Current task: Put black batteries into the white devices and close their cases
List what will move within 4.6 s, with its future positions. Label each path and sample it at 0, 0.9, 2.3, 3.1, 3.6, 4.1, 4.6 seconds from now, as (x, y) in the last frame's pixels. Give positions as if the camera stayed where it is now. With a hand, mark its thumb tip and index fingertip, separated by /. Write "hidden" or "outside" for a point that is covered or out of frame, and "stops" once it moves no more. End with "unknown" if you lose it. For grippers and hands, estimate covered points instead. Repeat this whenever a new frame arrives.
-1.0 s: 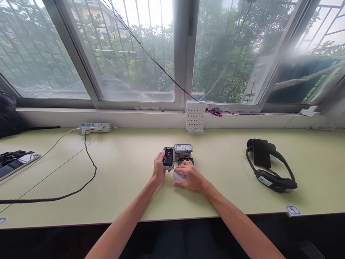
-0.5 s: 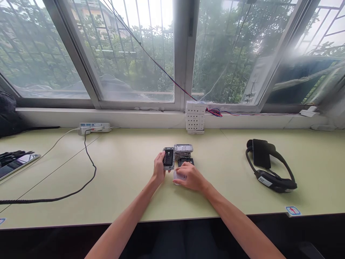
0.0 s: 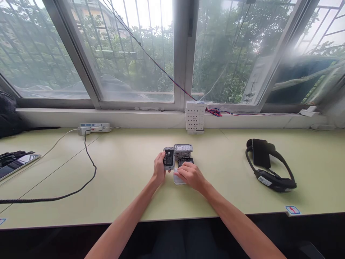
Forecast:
white back cover with blue sticker: (179, 174) (180, 163) (181, 164) (184, 156) (182, 161) (181, 163) (180, 163)
left hand: (167, 152)/(168, 156) (164, 151)/(166, 154) (178, 158)/(175, 154) (179, 159)/(176, 155) (180, 158)/(179, 157) (182, 164)/(182, 158) (182, 163)/(183, 158)
right hand: (175, 174)/(179, 177) (184, 164)/(185, 169) (184, 161)/(186, 154) (191, 155)/(197, 149) (190, 156)/(192, 153) (187, 158)/(187, 154) (185, 160)/(185, 152)

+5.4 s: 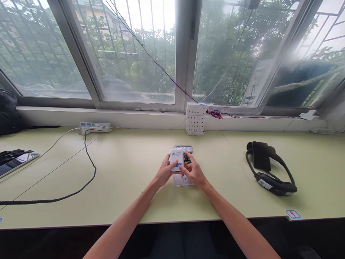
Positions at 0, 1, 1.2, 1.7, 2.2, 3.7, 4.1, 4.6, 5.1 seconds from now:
white device body with black battery: (176, 161) (179, 160) (179, 160) (180, 160) (180, 160) (182, 164) (183, 167) (183, 171) (183, 173)
white back cover with blue sticker: (177, 160) (179, 159) (179, 159) (180, 160) (180, 159) (182, 164) (183, 166) (183, 171) (183, 173)
left hand: (179, 160)/(178, 155) (181, 162)/(181, 157) (181, 163)/(180, 157) (182, 163)/(181, 158) (182, 162)/(181, 157) (181, 161)/(183, 160) (183, 163)/(184, 162) (183, 163)/(183, 164) (183, 162)/(181, 166)
right hand: (180, 167)/(183, 152) (183, 163)/(186, 153) (183, 163)/(186, 154) (182, 164)/(185, 153) (182, 165)/(183, 154) (184, 162)/(182, 159) (184, 160)/(183, 160) (185, 160)/(186, 164) (185, 160)/(188, 166)

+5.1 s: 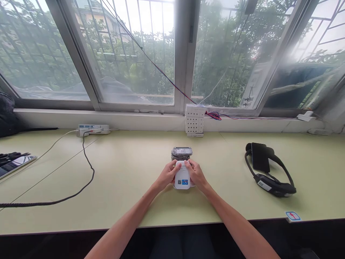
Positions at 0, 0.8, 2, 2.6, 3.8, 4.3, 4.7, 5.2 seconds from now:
white device body with black battery: (182, 175) (181, 173) (194, 155) (201, 159) (204, 165) stops
white back cover with blue sticker: (182, 175) (181, 173) (194, 154) (201, 159) (204, 164) stops
open white device body: (182, 151) (182, 151) (182, 151) (182, 151) (182, 151) (183, 152) (184, 154) (181, 158)
left hand: (182, 164)/(181, 168) (179, 162)/(178, 167) (169, 155)/(174, 163) (167, 155)/(172, 164) (170, 156)/(173, 165) (171, 157)/(174, 166) (171, 157)/(174, 166) (170, 155)/(174, 162)
right hand: (185, 161)/(188, 168) (184, 162)/(183, 166) (190, 160)/(197, 151) (200, 162)/(205, 156) (197, 161)/(193, 152) (195, 159)/(189, 154) (195, 159)/(191, 157) (190, 163)/(186, 161)

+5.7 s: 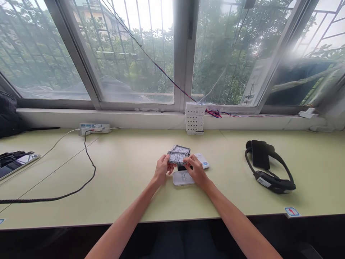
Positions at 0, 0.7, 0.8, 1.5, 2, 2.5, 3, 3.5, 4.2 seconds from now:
open white device body: (178, 158) (172, 154) (172, 155) (172, 155) (172, 154) (174, 155) (175, 158) (172, 162) (174, 162)
black battery: (182, 168) (185, 163) stops
left hand: (170, 154)/(170, 160) (164, 153)/(165, 158) (164, 153)/(165, 158) (163, 152)/(165, 158) (165, 152)/(165, 159) (171, 154)/(169, 156) (170, 154)/(169, 160) (166, 153)/(169, 158) (179, 162)/(177, 158)
right hand: (185, 164)/(183, 162) (185, 165)/(189, 160) (185, 166)/(189, 159) (185, 169)/(188, 160) (186, 167)/(189, 159) (189, 162)/(191, 158) (191, 161)/(193, 157) (193, 158)/(197, 153) (192, 155)/(194, 154)

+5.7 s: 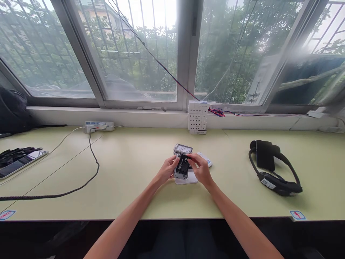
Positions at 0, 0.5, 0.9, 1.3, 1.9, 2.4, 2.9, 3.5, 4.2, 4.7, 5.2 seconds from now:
open white device body: (181, 169) (181, 170) (181, 169) (182, 168) (182, 165) (182, 165) (182, 165) (182, 165) (181, 165) (170, 157) (170, 158)
black battery: (183, 165) (182, 166) (182, 166) (182, 165) (182, 163) (182, 163) (182, 164) (182, 164) (182, 163) (170, 156) (170, 156)
white back cover with blue sticker: (188, 178) (188, 178) (188, 178) (188, 178) (188, 178) (188, 178) (188, 178) (188, 178) (188, 178) (188, 178) (182, 176)
left hand: (180, 158)/(184, 161) (180, 159)/(185, 159) (179, 159)/(184, 155) (180, 158)/(183, 155) (180, 157)/(182, 154) (180, 157)/(182, 155) (179, 157)/(182, 155) (180, 158)/(182, 155) (182, 159)/(183, 160) (168, 151)/(169, 155) (169, 152)/(168, 156)
right hand: (189, 159)/(185, 156) (188, 160)/(184, 157) (185, 163)/(184, 157) (184, 165)/(184, 156) (188, 159)/(188, 154) (185, 161)/(185, 153) (185, 162)/(185, 153) (186, 162)/(185, 153) (186, 161)/(185, 154) (181, 171)/(180, 168) (177, 188)/(174, 174)

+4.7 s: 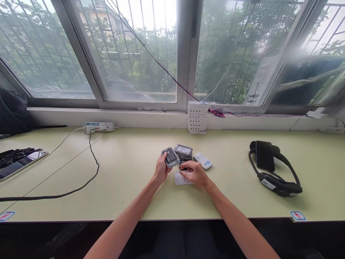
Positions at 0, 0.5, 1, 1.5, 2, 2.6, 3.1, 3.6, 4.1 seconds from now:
open white device body: (170, 158) (170, 158) (170, 158) (169, 158) (178, 162) (177, 163) (173, 159) (173, 159) (175, 160)
black battery: (170, 156) (170, 157) (170, 157) (169, 156) (177, 160) (177, 160) (173, 156) (173, 156) hidden
white back cover with blue sticker: (182, 178) (181, 177) (182, 175) (191, 165) (195, 160) (187, 164) (183, 160) (180, 161) (178, 160)
left hand: (168, 152)/(168, 156) (169, 152)/(168, 157) (168, 152)/(168, 157) (172, 154)/(170, 155) (182, 161)/(180, 157) (184, 163)/(182, 158) (180, 159)/(178, 156) stops
right hand: (181, 172)/(180, 169) (177, 188)/(174, 175) (176, 185)/(174, 171) (187, 162)/(187, 157) (202, 149)/(190, 150) (195, 153)/(192, 153) (186, 160)/(187, 156) (184, 161)/(184, 156) (184, 160)/(182, 156)

